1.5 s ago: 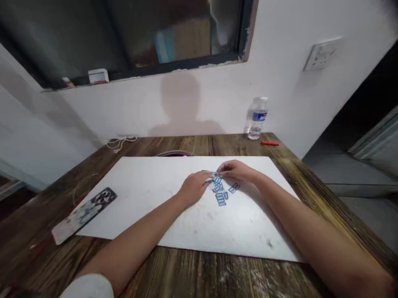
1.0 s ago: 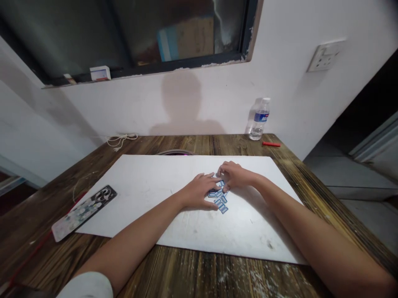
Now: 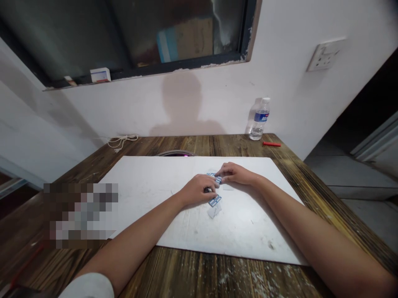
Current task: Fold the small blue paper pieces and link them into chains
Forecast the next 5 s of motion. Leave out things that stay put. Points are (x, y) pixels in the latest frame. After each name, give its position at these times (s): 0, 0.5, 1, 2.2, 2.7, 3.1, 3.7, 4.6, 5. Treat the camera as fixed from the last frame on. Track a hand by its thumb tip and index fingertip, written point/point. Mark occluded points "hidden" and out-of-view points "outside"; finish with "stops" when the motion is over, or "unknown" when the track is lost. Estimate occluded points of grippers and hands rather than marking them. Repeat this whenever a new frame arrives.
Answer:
pile of small blue paper pieces: (215, 184) (220, 188) (223, 196) (213, 185) (219, 188) (214, 181) (220, 191) stops
left hand: (217, 195)/(215, 196) (216, 195)/(220, 182) (214, 189)/(219, 181) (205, 177)/(205, 173) (217, 219)/(229, 190) (202, 180)/(211, 176) (218, 201)/(213, 200) (216, 194)/(220, 188) (213, 185)/(215, 175)
right hand: (219, 180)/(216, 177) (220, 172)/(220, 174) (227, 193)/(219, 179) (227, 186)/(225, 181) (224, 189)/(215, 166) (223, 175)/(221, 175) (224, 184)/(226, 176) (222, 183)/(223, 178) (223, 194)/(220, 180)

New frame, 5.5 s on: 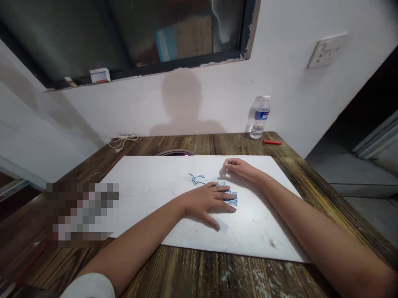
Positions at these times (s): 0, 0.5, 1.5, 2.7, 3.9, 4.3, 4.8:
left hand: (219, 229)/(237, 213) (210, 182)/(207, 169) (230, 201)/(226, 184) (221, 202)/(224, 195) (222, 210)/(226, 194) (224, 215)/(230, 196) (225, 214)/(229, 211)
right hand: (223, 165)/(226, 169) (222, 165)/(227, 169) (219, 167)/(224, 170) (226, 193)/(219, 186) (230, 181)/(223, 182) (230, 181)/(226, 180) (227, 185)/(227, 181)

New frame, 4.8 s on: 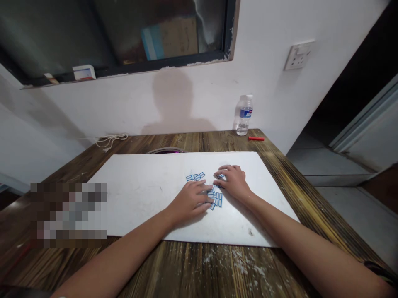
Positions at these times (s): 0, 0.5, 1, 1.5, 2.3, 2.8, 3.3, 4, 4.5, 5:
left hand: (210, 206)/(214, 203) (209, 202)/(211, 204) (213, 225)/(223, 213) (212, 222)/(220, 206) (207, 200)/(207, 183) (203, 193)/(203, 186) (204, 195)/(203, 190) (204, 197)/(205, 200) (198, 187)/(201, 192) (195, 190)/(203, 187)
right hand: (213, 180)/(214, 176) (211, 186)/(212, 175) (214, 177)/(212, 175) (226, 166)/(219, 170) (210, 186)/(204, 175) (208, 188)/(202, 180) (208, 188)/(203, 180) (212, 181)/(209, 182) (207, 194)/(208, 195) (207, 198)/(208, 200)

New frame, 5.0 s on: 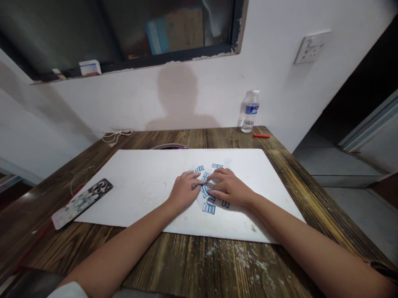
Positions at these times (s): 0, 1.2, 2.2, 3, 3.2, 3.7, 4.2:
left hand: (198, 186)/(206, 182) (197, 183)/(200, 176) (183, 178)/(185, 167) (186, 172)/(187, 171) (190, 173)/(191, 172) (200, 180)/(202, 179) (211, 217)/(213, 203)
right hand: (210, 194)/(211, 195) (210, 192)/(203, 184) (210, 190)/(207, 188) (224, 167)/(216, 171) (233, 161)/(224, 165) (214, 179)/(215, 171) (213, 188)/(212, 174)

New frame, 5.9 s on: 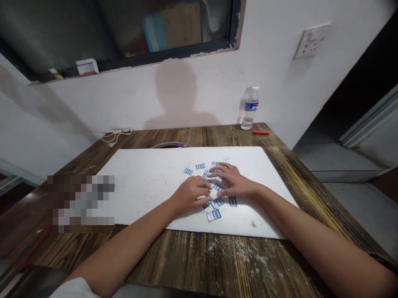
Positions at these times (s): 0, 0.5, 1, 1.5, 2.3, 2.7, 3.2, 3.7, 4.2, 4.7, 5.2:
left hand: (212, 199)/(210, 200) (212, 206)/(213, 209) (212, 220)/(213, 220) (214, 219)/(222, 221) (215, 225)/(222, 218) (216, 240)/(229, 226) (196, 174)/(202, 171) (181, 167)/(183, 165) stops
right hand: (217, 198)/(208, 178) (218, 203)/(207, 177) (217, 202)/(208, 178) (216, 195)/(208, 178) (217, 191)/(208, 177) (215, 193)/(208, 177) (221, 172)/(211, 166) (238, 163)/(233, 157) (231, 167)/(222, 157) (235, 165)/(227, 160) (231, 164)/(228, 161)

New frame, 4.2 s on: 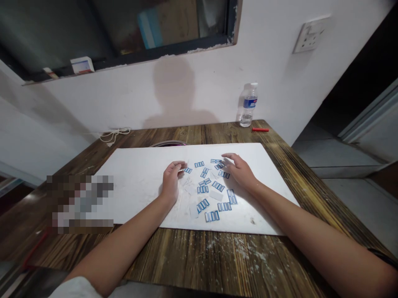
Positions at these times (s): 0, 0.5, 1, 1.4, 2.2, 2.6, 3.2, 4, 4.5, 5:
left hand: (181, 165)/(184, 164) (179, 165)/(181, 164) (180, 165)/(182, 164) (180, 165)/(183, 165) (203, 181)/(209, 177) (200, 179)/(203, 180) (198, 178)/(202, 174) stops
right hand: (229, 165)/(220, 155) (234, 162)/(226, 157) (230, 162)/(226, 159) (227, 166)/(219, 168) (228, 169)/(223, 175) (232, 165)/(224, 168) (233, 163)/(226, 168) (223, 166)/(227, 173) (225, 164)/(230, 175) (225, 163)/(226, 174)

